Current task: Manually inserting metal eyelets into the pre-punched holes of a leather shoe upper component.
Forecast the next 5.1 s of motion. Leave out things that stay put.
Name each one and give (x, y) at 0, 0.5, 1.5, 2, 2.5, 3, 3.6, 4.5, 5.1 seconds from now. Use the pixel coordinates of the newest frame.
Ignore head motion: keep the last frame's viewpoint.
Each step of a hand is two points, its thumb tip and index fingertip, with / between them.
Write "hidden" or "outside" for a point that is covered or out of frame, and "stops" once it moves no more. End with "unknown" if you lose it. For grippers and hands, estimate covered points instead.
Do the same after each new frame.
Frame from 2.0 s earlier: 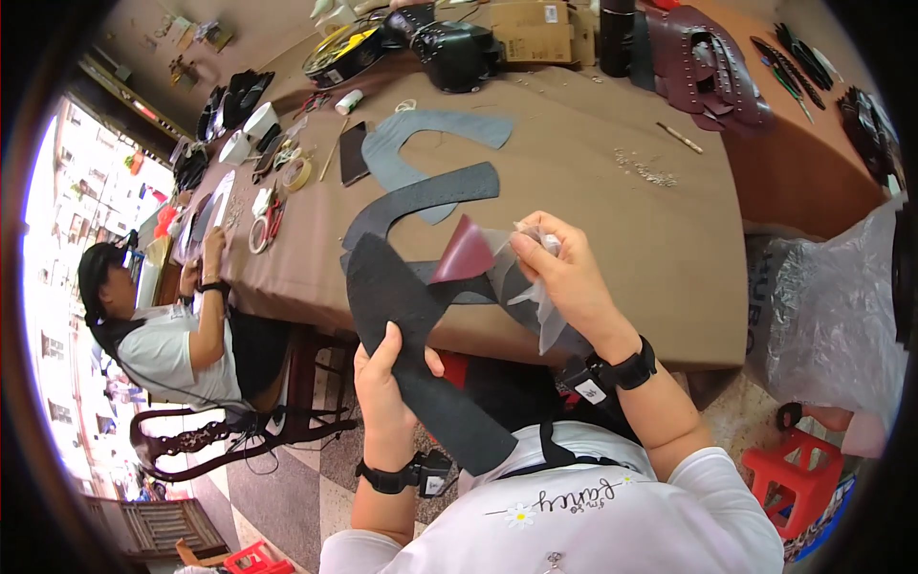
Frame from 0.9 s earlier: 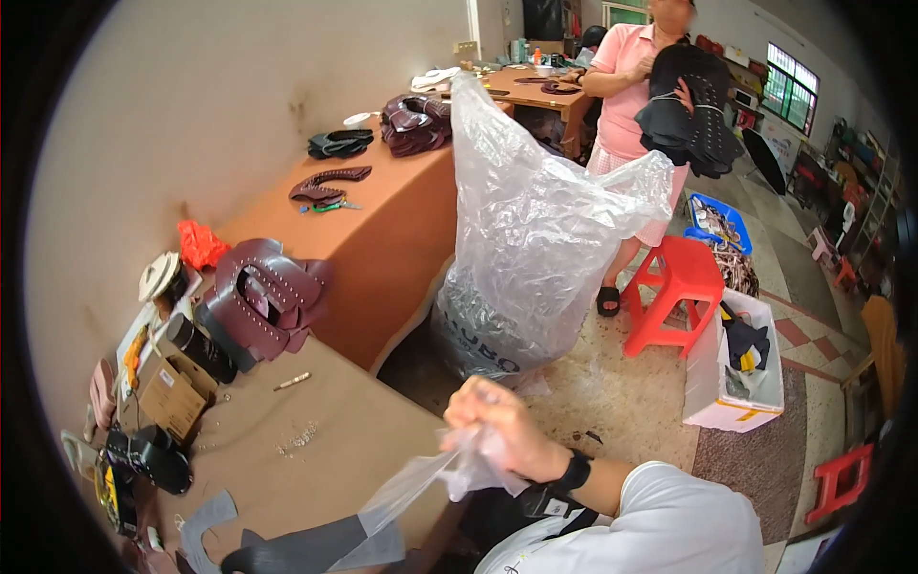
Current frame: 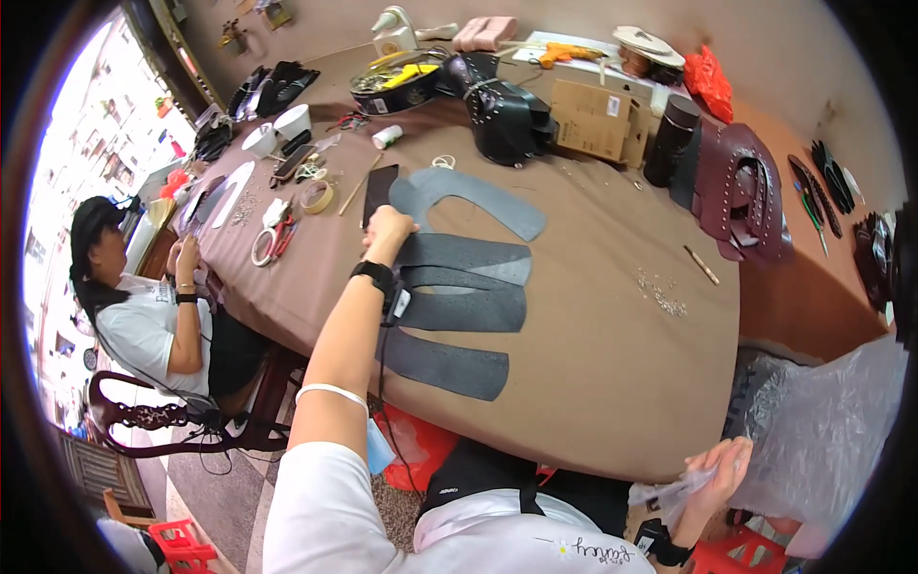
grey perforated U-shaped leather shoe upper: (416, 194) (367, 119) (485, 292) (457, 323) stops
crumpled clear plastic film: (671, 492) (652, 494) (484, 469) (462, 473) (460, 469) (481, 459) (472, 460) (472, 451) (461, 450)
left hand: (415, 224)/(393, 218) (328, 127)/(321, 123) (420, 427)/(448, 398) (411, 388)/(453, 385) (403, 392)/(470, 387) (404, 391)/(488, 398) (410, 386)/(484, 394) (406, 384)/(474, 390) (406, 380)/(472, 394)
right hand: (742, 441)/(730, 449) (705, 451)/(694, 462) (448, 408)/(455, 415) (452, 470)/(441, 463) (464, 472)/(453, 463) (467, 475)/(454, 475) (462, 474)/(457, 467) (459, 464)/(454, 458) (451, 456)/(448, 452)

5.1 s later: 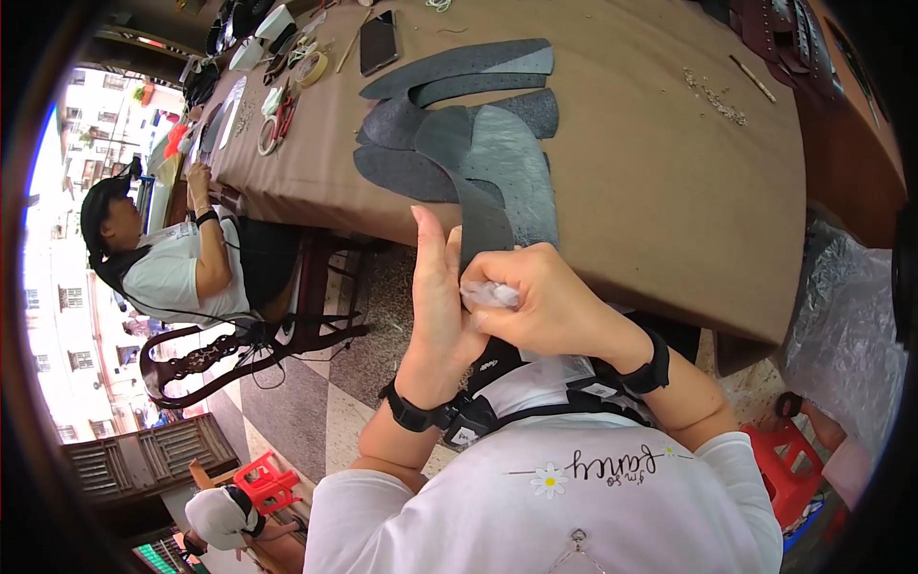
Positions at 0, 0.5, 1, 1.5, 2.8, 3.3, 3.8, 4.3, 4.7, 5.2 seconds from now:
crumpled clear plastic film: (491, 296) (496, 301) (511, 274) (495, 290) (503, 282) (478, 285) (494, 279) (494, 268) (503, 262) (489, 287)
left hand: (408, 211)/(498, 219) (410, 207)/(499, 215) (401, 222)/(492, 214) (389, 246)/(500, 235) (392, 237)/(483, 229) (414, 224)/(487, 219) (406, 224)/(485, 222) (423, 231)/(484, 237) (457, 284)/(460, 243) (453, 282)/(442, 236)
right hand: (478, 305)/(475, 299) (485, 304)/(478, 303) (484, 293)/(481, 295) (475, 296)/(467, 301) (479, 292)/(472, 295) (475, 291)/(467, 277) (483, 290)/(474, 279) (477, 285)/(474, 281) (485, 274)/(480, 273) (491, 294)/(475, 278)

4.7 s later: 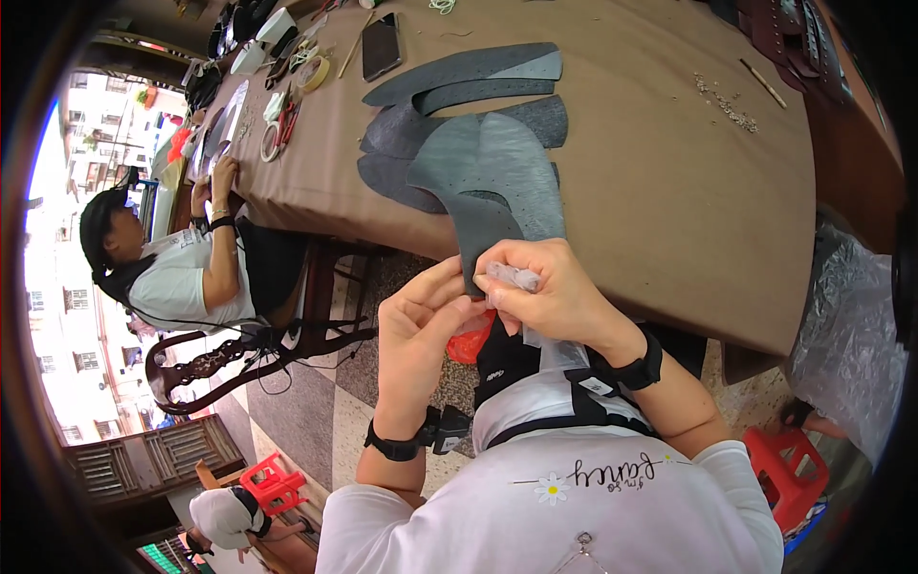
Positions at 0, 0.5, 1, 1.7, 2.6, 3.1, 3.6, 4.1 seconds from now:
grey perforated U-shaped leather shoe upper: (480, 158) (479, 159) (479, 158) (481, 158) (482, 169) (455, 220) (387, 300) (359, 138)
crumpled clear plastic film: (512, 278) (498, 305) (502, 298) (528, 282) (555, 249) (540, 260) (680, 283) (815, 390)
left hand: (465, 301)/(468, 258) (461, 298)/(450, 250) (464, 301)/(452, 244) (467, 284)/(433, 236) (443, 295)/(396, 240) (441, 307)/(400, 190) (307, 342)/(308, 309) (329, 254)/(325, 176)
right hand: (493, 291)/(488, 290) (499, 311)/(483, 295) (493, 309)/(490, 286) (496, 295)/(499, 291) (543, 239)/(555, 225) (543, 194)/(552, 201) (735, 222)/(734, 215) (832, 379)/(832, 383)

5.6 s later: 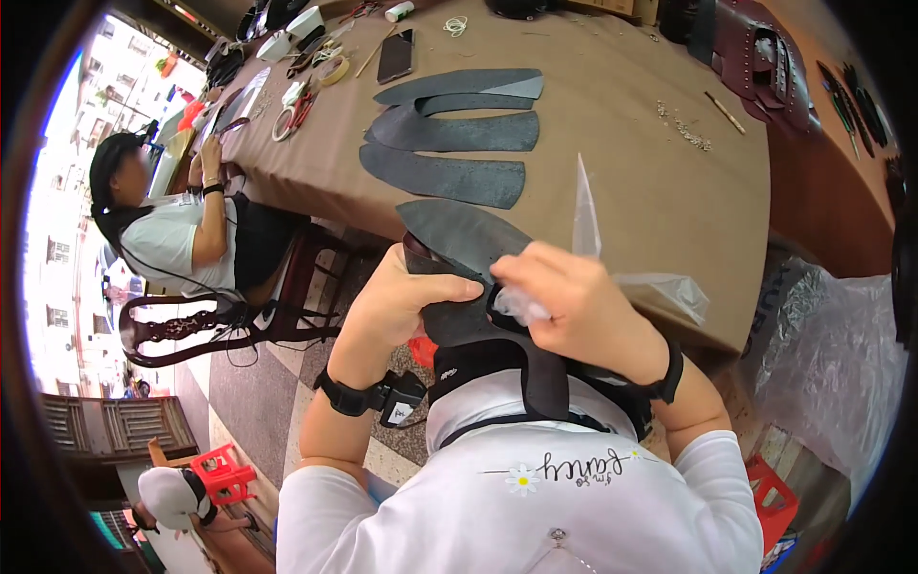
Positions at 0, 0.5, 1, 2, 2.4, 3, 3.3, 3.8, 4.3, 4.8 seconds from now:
grey perforated U-shaped leather shoe upper: (459, 280) (491, 262) (487, 261) (481, 263) (475, 277) (450, 307) (479, 284) (469, 198) (495, 112) (508, 112)
crumpled clear plastic film: (522, 306) (544, 303) (544, 323) (552, 277) (606, 245) (587, 264) (605, 266) (756, 351) (781, 465) (456, 309)
left hand: (472, 294)/(476, 238) (514, 285)/(500, 252) (515, 279)/(500, 254) (514, 295)/(508, 253) (486, 309)/(496, 251) (441, 322)/(457, 299) (475, 285)/(484, 271) (449, 200)/(454, 168) (500, 98)/(471, 83) (464, 326)/(463, 275)
right hand: (532, 299)/(511, 276) (560, 297)/(556, 280) (566, 318)/(539, 279) (517, 300)/(536, 280) (550, 262)/(577, 228) (588, 261)/(591, 238) (586, 235)/(596, 236) (791, 301)/(791, 321) (851, 451)/(844, 436) (455, 211)/(450, 256)

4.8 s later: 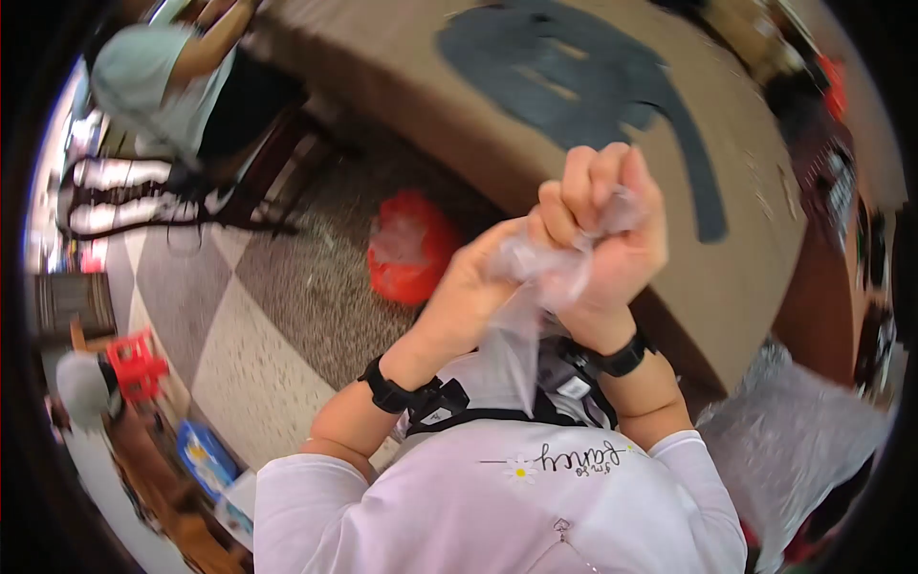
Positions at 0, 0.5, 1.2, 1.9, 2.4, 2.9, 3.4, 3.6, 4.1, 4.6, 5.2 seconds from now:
grey perforated U-shaped leather shoe upper: (610, 79) (610, 79) (610, 79) (610, 79) (610, 79) (610, 79) (611, 78) (612, 75) (617, 87) (597, 97) (615, 112)
crumpled clear plastic film: (545, 270) (379, 285) hidden hidden hidden hidden hidden hidden hidden hidden hidden
pile of small metal eyelets: (756, 184) (756, 184) (756, 184) (756, 184) (749, 177) (741, 188) (755, 212) (756, 212) (749, 215) stops
left hand: (530, 288)/(538, 226) (373, 274)/(378, 267) (422, 248)/(412, 242) (436, 143)/(447, 115) (504, 158)/(522, 124) (579, 204)/(588, 165) (574, 224)/(575, 179) (577, 227)/(572, 180) (546, 220)/(526, 161) (576, 259)/(583, 229) (624, 282)/(629, 274)
right hand: (624, 164)/(595, 210) (387, 299)/(376, 270) (544, 297)/(545, 271) (766, 209)/(762, 209) (731, 155)/(746, 157) (734, 177)/(739, 184) (727, 221)/(730, 210) (719, 231)/(723, 220) (743, 256)/(741, 251) (738, 236)/(738, 237) (714, 265)/(718, 262)

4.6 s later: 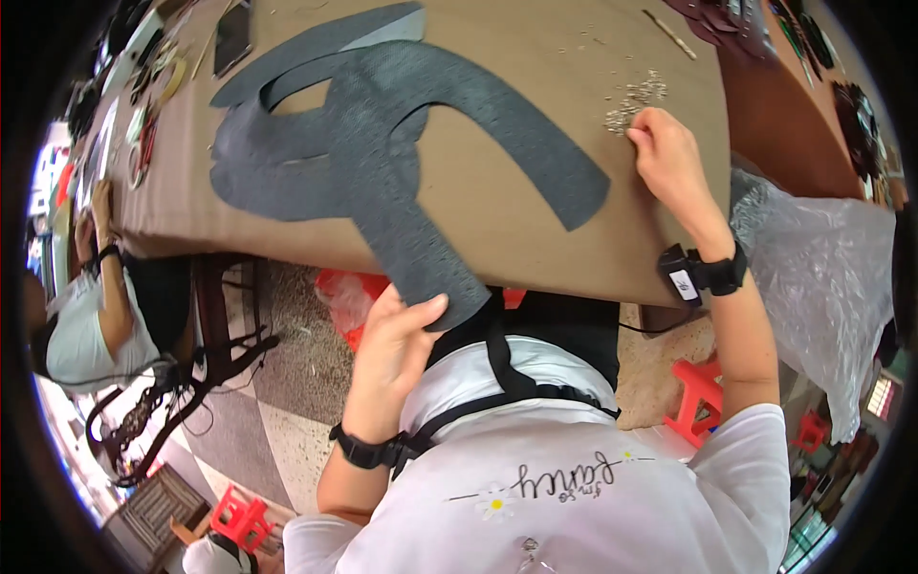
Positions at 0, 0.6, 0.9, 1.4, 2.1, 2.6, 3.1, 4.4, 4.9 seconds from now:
grey perforated U-shaped leather shoe upper: (366, 115) (388, 118) (382, 113) (378, 116) (378, 130) (383, 130) (387, 110) (383, 125) (390, 113)
single small metal eyelet: hidden hidden (622, 236) (628, 238) (532, 270) (529, 270) (508, 263) (513, 264) (496, 257)
left hand: (437, 307)/(436, 261) (500, 299)/(510, 276) (504, 289)/(512, 276) (514, 286)/(519, 272) (519, 287)/(521, 263) (519, 293)/(523, 266) (500, 290)/(498, 256) (500, 275)/(501, 248) (486, 275)/(480, 245)
right hand: (637, 129)/(639, 130) (619, 189)/(622, 183) (635, 196)/(632, 193) (639, 242)/(640, 237) (540, 271)/(545, 270) (536, 271)/(542, 268) (516, 268)/(525, 260) (523, 268)/(530, 263) (507, 258)/(515, 250)

